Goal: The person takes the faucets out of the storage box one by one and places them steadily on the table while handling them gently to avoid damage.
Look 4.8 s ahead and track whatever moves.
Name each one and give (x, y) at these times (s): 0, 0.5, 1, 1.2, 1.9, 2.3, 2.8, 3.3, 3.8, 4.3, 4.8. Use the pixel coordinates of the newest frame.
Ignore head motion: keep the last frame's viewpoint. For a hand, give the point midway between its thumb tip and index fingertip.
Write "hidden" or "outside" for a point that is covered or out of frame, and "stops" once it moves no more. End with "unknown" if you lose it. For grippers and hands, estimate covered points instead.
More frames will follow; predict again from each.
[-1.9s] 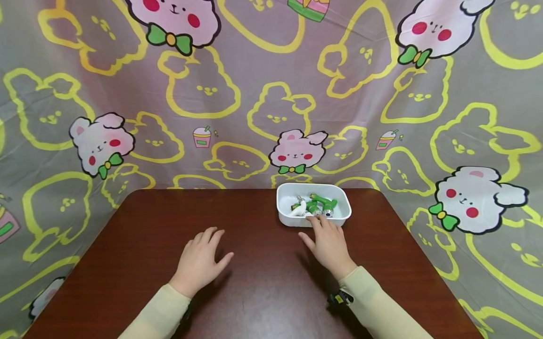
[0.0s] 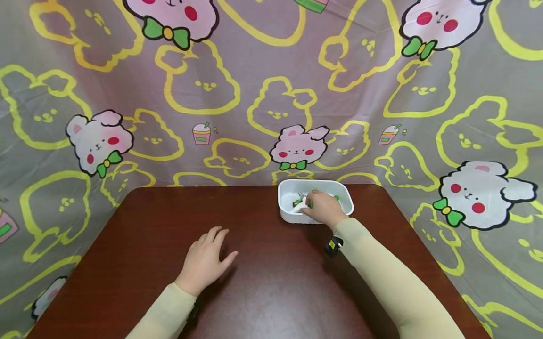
left hand: (231, 242) (234, 242) (235, 241) (236, 241) (236, 240) (237, 235) (238, 231) (244, 220) (247, 217) (249, 216) (252, 215)
right hand: (304, 209) (305, 210) (309, 204) (319, 193) (342, 187) (344, 188) (345, 189) (348, 190) (349, 192) (347, 193) (343, 194)

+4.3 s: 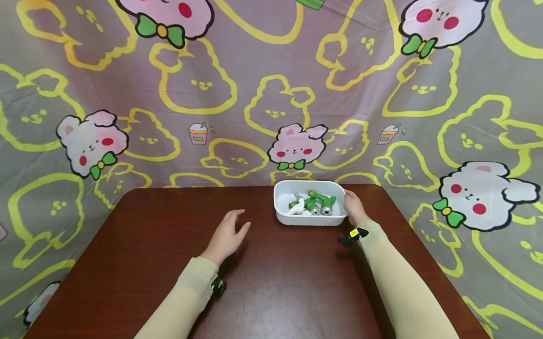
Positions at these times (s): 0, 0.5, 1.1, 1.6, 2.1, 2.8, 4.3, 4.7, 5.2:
white plastic storage box: (311, 202) (307, 204) (301, 205) (298, 207) (295, 208) (291, 208) (282, 213) (280, 215) (277, 217)
white faucet: (299, 206) (295, 208) (289, 209) (286, 211) (283, 212) (279, 212) (270, 217) (268, 219) (265, 221)
left hand: (247, 217) (250, 216) (256, 215) (257, 212) (256, 210) (254, 209) (243, 215) (241, 217) (238, 220)
right hand: (346, 192) (341, 194) (336, 195) (333, 196) (329, 197) (326, 197) (317, 203) (316, 205) (314, 207)

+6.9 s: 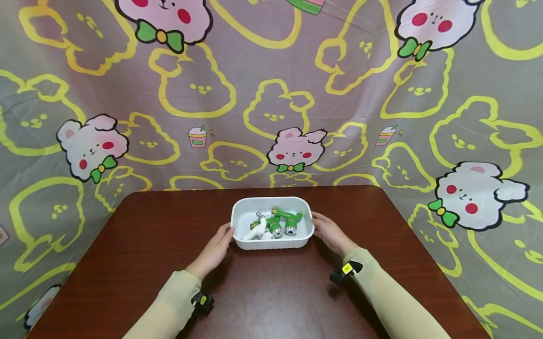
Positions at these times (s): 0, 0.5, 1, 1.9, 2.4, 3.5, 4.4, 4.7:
white plastic storage box: (272, 223) (271, 224) (271, 227) (271, 230) stops
white faucet: (260, 228) (260, 229) (259, 232) (259, 236) stops
left hand: (231, 226) (231, 228) (230, 231) (230, 237) stops
right hand: (309, 216) (308, 218) (309, 221) (309, 224) stops

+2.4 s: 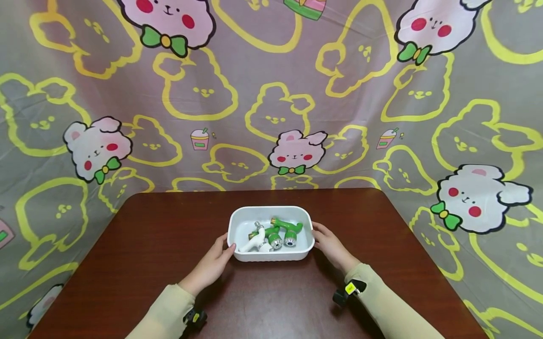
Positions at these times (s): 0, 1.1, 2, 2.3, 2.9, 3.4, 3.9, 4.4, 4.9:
right hand: (310, 227) (310, 228) (309, 228) (309, 229) (309, 229) (313, 222) (316, 217) (302, 218) (273, 227)

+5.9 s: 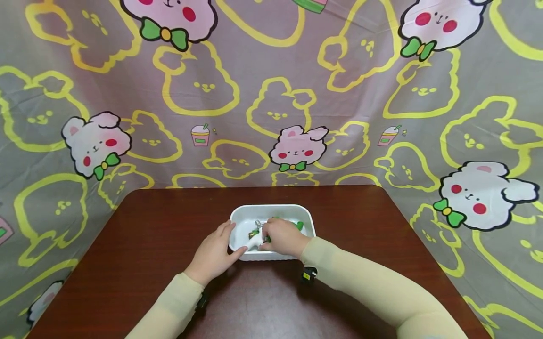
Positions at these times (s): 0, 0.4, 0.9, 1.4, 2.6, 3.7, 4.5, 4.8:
white faucet: (258, 239) (259, 238) (259, 238) (258, 236) (257, 232) (260, 232) (269, 220) (276, 211)
right hand: (262, 247) (264, 251) (265, 251) (264, 248) (263, 238) (265, 233) (274, 221) (283, 213)

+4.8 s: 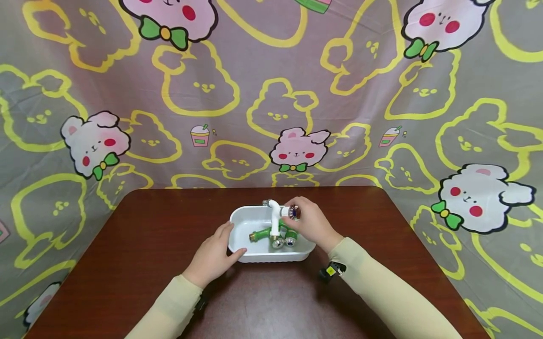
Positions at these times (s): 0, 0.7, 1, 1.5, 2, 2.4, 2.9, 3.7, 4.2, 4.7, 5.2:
white faucet: (277, 213) (295, 208) (301, 203) (313, 198) (322, 198) (326, 198) (325, 203) (322, 207) stops
right hand: (283, 214) (304, 210) (311, 207) (323, 200) (332, 199) (336, 199) (334, 204) (330, 208) stops

